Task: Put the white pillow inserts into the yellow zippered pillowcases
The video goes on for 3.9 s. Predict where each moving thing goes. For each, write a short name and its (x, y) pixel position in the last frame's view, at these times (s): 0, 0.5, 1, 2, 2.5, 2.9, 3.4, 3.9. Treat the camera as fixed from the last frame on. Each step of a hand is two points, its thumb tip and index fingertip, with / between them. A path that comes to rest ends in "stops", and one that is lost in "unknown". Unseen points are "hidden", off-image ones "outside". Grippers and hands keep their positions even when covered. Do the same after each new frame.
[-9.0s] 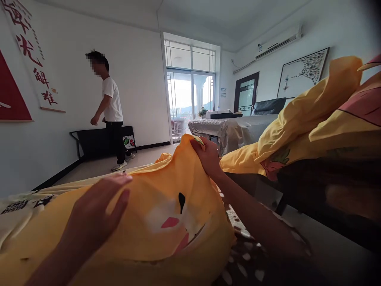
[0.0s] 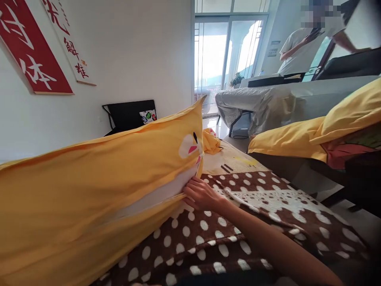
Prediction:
yellow rabbit-print pillowcase: (101, 195) (105, 179) (116, 179) (140, 167) (141, 161) (141, 163) (147, 165) (141, 164)
white pillow insert: (152, 197) (146, 198) (145, 196) hidden hidden hidden (142, 206) (138, 206)
right hand: (183, 197)/(188, 196) (198, 190)/(198, 189) (211, 192)/(209, 195) (210, 181)/(206, 179) (212, 181)/(213, 186) (214, 182)/(214, 186) (216, 183)/(217, 186) (216, 182)/(218, 187)

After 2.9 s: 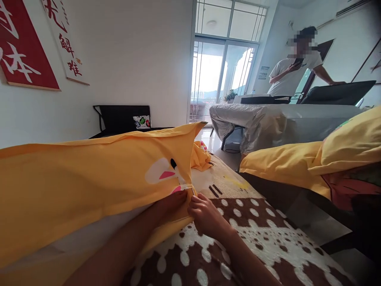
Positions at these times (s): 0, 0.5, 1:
yellow rabbit-print pillowcase: (101, 183) (110, 186) (98, 186)
white pillow insert: hidden (87, 251) (75, 256)

